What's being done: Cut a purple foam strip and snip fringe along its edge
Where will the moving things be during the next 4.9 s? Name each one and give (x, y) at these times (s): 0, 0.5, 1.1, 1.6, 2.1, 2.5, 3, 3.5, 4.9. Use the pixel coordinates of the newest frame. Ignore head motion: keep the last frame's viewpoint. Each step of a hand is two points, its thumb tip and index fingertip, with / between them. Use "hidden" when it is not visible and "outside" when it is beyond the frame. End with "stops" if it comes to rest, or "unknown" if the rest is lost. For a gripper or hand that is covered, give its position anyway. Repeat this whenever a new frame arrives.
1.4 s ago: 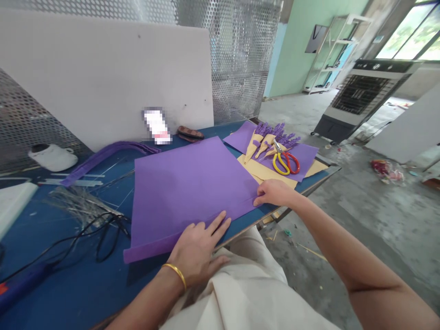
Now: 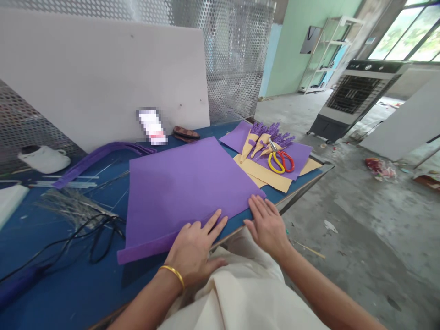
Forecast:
left hand: (223, 260)/(226, 219) (222, 261)/(221, 221) (159, 245)/(157, 240) (147, 258)/(146, 269) (143, 259)/(139, 270) (136, 263)/(131, 257) (130, 269)/(114, 256) (186, 267)/(188, 240) (222, 275)/(215, 235)
right hand: (244, 221)/(245, 202) (220, 249)/(221, 217) (214, 255)/(209, 223) (216, 253)/(210, 224) (216, 252)/(210, 224) (217, 250)/(210, 224) (214, 253)/(210, 224) (217, 247)/(211, 223) (215, 250)/(213, 223)

